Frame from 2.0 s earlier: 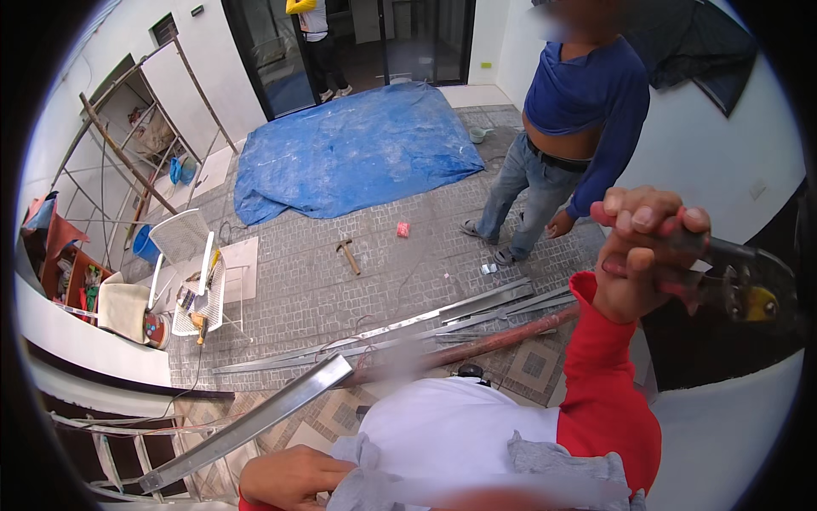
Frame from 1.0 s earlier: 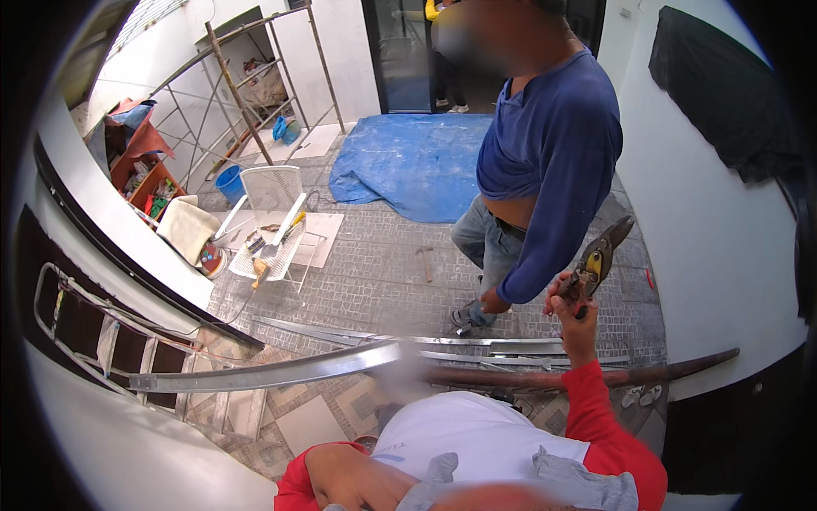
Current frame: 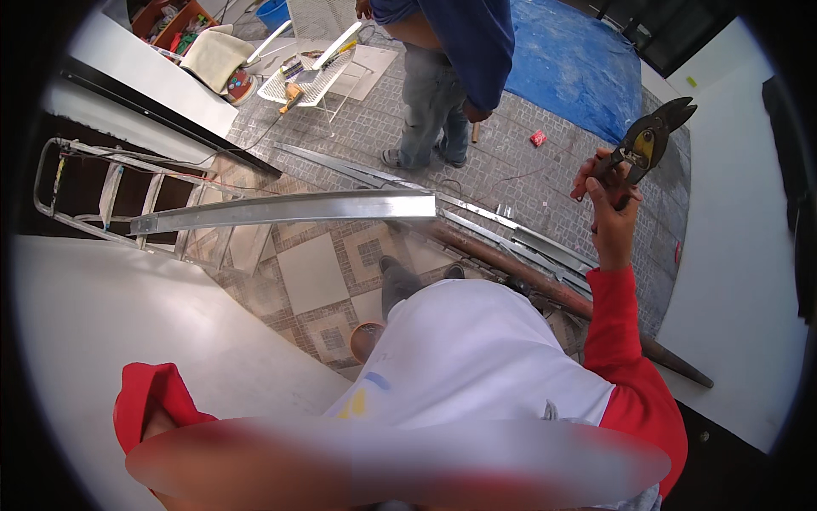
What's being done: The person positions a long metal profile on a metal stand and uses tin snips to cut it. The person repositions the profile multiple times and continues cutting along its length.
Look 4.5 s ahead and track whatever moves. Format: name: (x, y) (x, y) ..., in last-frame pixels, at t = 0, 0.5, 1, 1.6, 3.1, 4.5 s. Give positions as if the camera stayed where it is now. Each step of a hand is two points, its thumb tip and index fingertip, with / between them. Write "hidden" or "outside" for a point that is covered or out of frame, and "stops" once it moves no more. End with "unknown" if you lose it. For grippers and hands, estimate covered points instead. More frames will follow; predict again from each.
tin snips: (640, 149) (620, 152) (598, 147) (576, 155) (516, 260) (434, 219)
long silver metal profile: (287, 207) (287, 207) (287, 207) (287, 207) (304, 228) (277, 252)
left hand: outside/(339, 498) (352, 504)/(379, 503) (376, 501)/(408, 505) (310, 497)/(373, 466) (335, 224)/(349, 215) (344, 246)/(346, 246)
right hand: (589, 182)/(598, 151) (583, 186)/(587, 160) (562, 185)/(565, 163) (547, 195)/(550, 175) (522, 290)/(527, 263) (452, 238)/(439, 240)

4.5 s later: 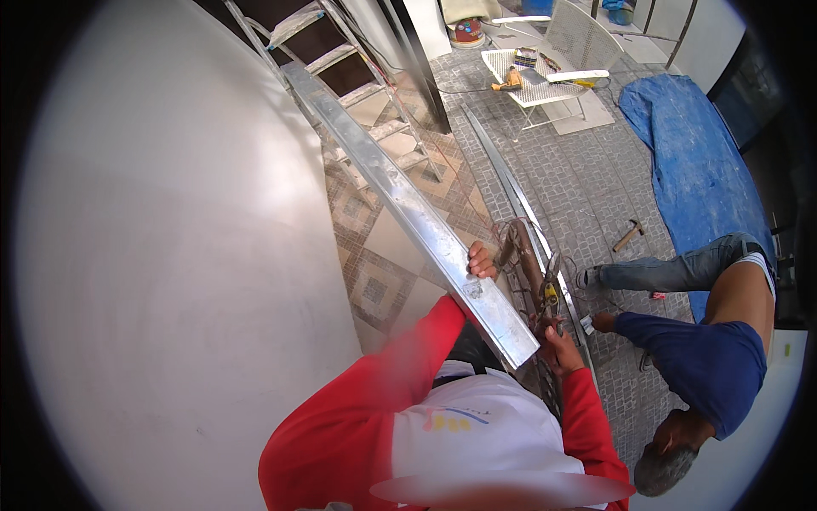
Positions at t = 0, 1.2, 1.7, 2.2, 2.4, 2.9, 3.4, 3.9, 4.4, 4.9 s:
tin snips: (549, 299) (457, 341) (485, 280) (433, 213) (442, 231) (466, 268) (469, 268) (469, 278) (436, 268) (450, 270)
long silver metal profile: (408, 204) (321, 291) (344, 253) (358, 191) (358, 173) (333, 144) (335, 149) (335, 150) (329, 145) (316, 132)
left hand: (466, 254)/(469, 255) (386, 312)/(412, 305) (432, 313)/(443, 304) (452, 329)/(468, 321) (419, 290)/(435, 289) (334, 122)/(341, 123) (336, 137)/(344, 136) (345, 149)/(354, 150) (347, 148)/(360, 156) (336, 160)/(360, 163)
right hand: (549, 328)/(536, 316) (454, 379)/(459, 368) (474, 319)/(483, 309) (438, 252)/(445, 235) (443, 265)/(454, 251) (448, 291)/(486, 285) (454, 286)/(492, 278) (449, 293)/(487, 299) (422, 289)/(445, 292) (435, 298)/(459, 296)

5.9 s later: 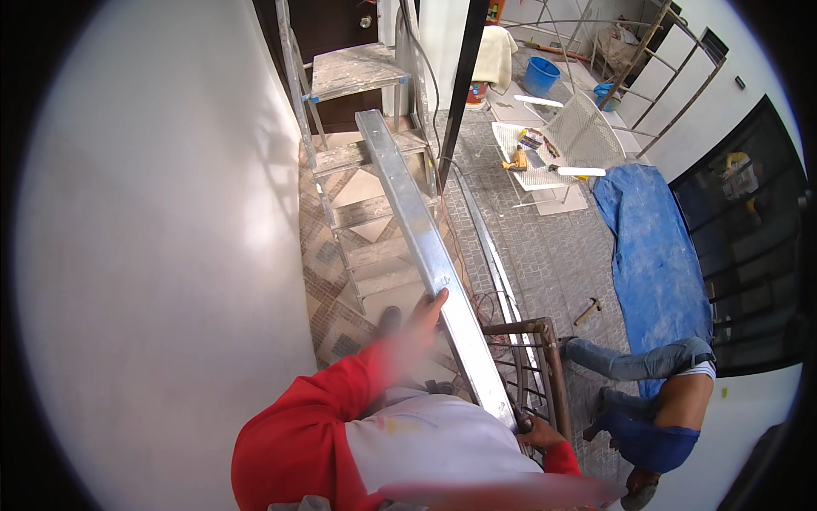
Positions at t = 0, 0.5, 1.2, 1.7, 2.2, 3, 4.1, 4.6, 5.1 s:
tin snips: (522, 419) (522, 418) (518, 418) (511, 433) (503, 436) (510, 439) (518, 433) stops
long silver metal profile: (440, 275) (453, 273) (457, 283) (449, 273) (448, 276) (455, 281) stops
aluminium stepladder: (364, 151) (364, 151) (364, 151) (364, 151) (369, 172) stops
left hand: (445, 292)/(447, 295) (460, 293)/(456, 298) (466, 296)/(464, 294) (346, 164)/(356, 176) (354, 174)/(359, 177) (444, 272)/(454, 271) (456, 286)/(452, 283) stops
right hand: (512, 442)/(518, 422) (512, 443)/(524, 411) (505, 446)/(519, 410) (497, 458)/(512, 421) (492, 462)/(506, 424) (498, 457)/(510, 430) (506, 448)/(516, 430) stops

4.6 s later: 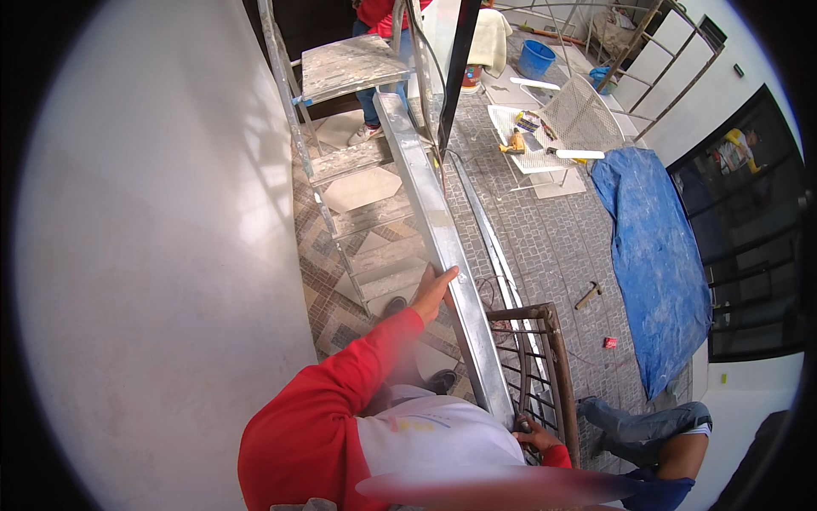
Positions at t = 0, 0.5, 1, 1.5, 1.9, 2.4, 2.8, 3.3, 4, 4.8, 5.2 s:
long silver metal profile: (453, 262) (452, 260) (451, 261) (452, 266) (449, 272) (446, 277) (446, 270) (449, 272) (436, 257) (432, 250) (419, 254)
aluminium stepladder: (361, 155) (361, 155) (361, 155) (361, 155) (361, 155) (360, 159) (359, 154) (366, 151) (376, 145) stops
left hand: (455, 268)/(450, 264) (457, 270)/(449, 260) (456, 265)/(449, 261) (450, 259)/(453, 256) (377, 194)/(388, 202) (360, 158)/(370, 159) (375, 148)/(383, 148) (383, 151)/(389, 152) (331, 72)/(343, 61) (333, 71)/(343, 62) (339, 127)/(340, 124)

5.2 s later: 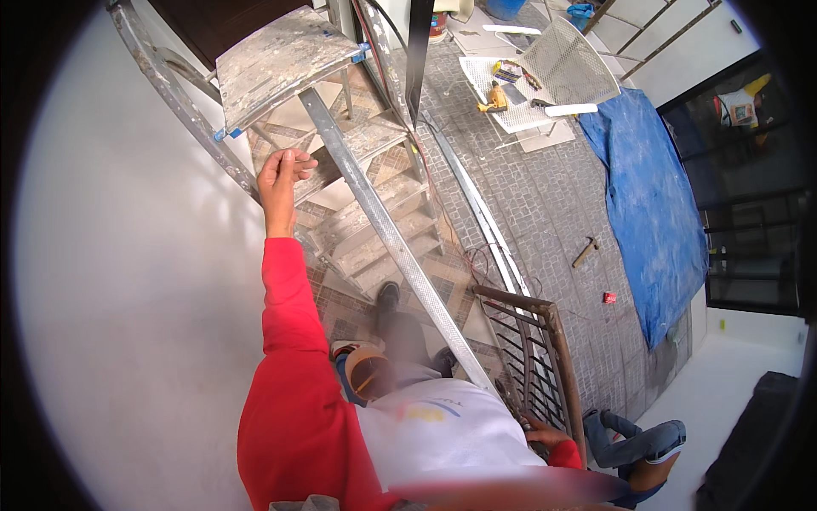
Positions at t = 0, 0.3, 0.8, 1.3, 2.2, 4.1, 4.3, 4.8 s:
tin snips: (518, 415) (519, 413) (544, 390) (560, 342) (555, 393) (594, 432) stops
long silver metal profile: (402, 255) (401, 260) (410, 267) (461, 289) (503, 290) (528, 328) (525, 326) (524, 319)
aluminium stepladder: (329, 160) (322, 163) (314, 159) (340, 161) (383, 213) stops
left hand: (278, 146)/(280, 139) (259, 181)/(244, 183) (248, 169)/(250, 173) (307, 204)/(277, 189) (441, 267)/(454, 251) (543, 338)/(529, 319) (557, 327)/(509, 345) (558, 323)/(523, 330)
right hand: (520, 436)/(522, 413) (522, 440)/(523, 412) (544, 422)/(551, 391) (556, 375)/(568, 343) (537, 426)/(564, 395) (589, 453)/(591, 436) stops

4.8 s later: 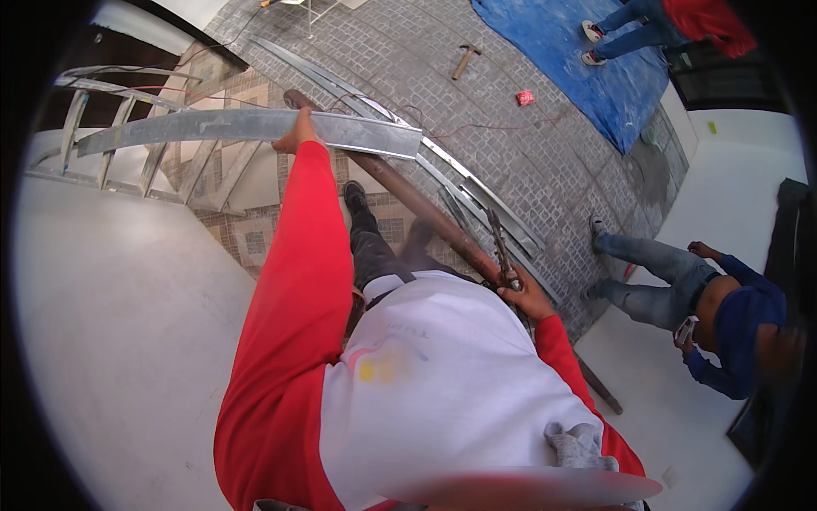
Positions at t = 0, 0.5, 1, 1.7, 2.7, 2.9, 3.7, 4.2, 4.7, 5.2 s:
tin snips: (502, 253) (496, 245) (504, 264) (467, 275) (460, 271) stops
long silver metal profile: (249, 125) (256, 140) (252, 166) (260, 203) (260, 212) (262, 214) (263, 216) stops
left hand: (308, 108)/(282, 139) (294, 139)/(284, 139) (279, 158)/(282, 156) (268, 195)/(264, 210) (271, 206)/(265, 215) (272, 209)/(266, 217) (259, 219)/(277, 208) (256, 223)/(278, 206) (257, 223)/(278, 206) (255, 229)/(276, 208)
right hand: (498, 292)/(507, 262) (499, 286)/(501, 255) (512, 291)/(511, 261) (483, 299)/(481, 272) (478, 297)/(473, 270) (479, 296)/(474, 271) (476, 298)/(471, 267) stops

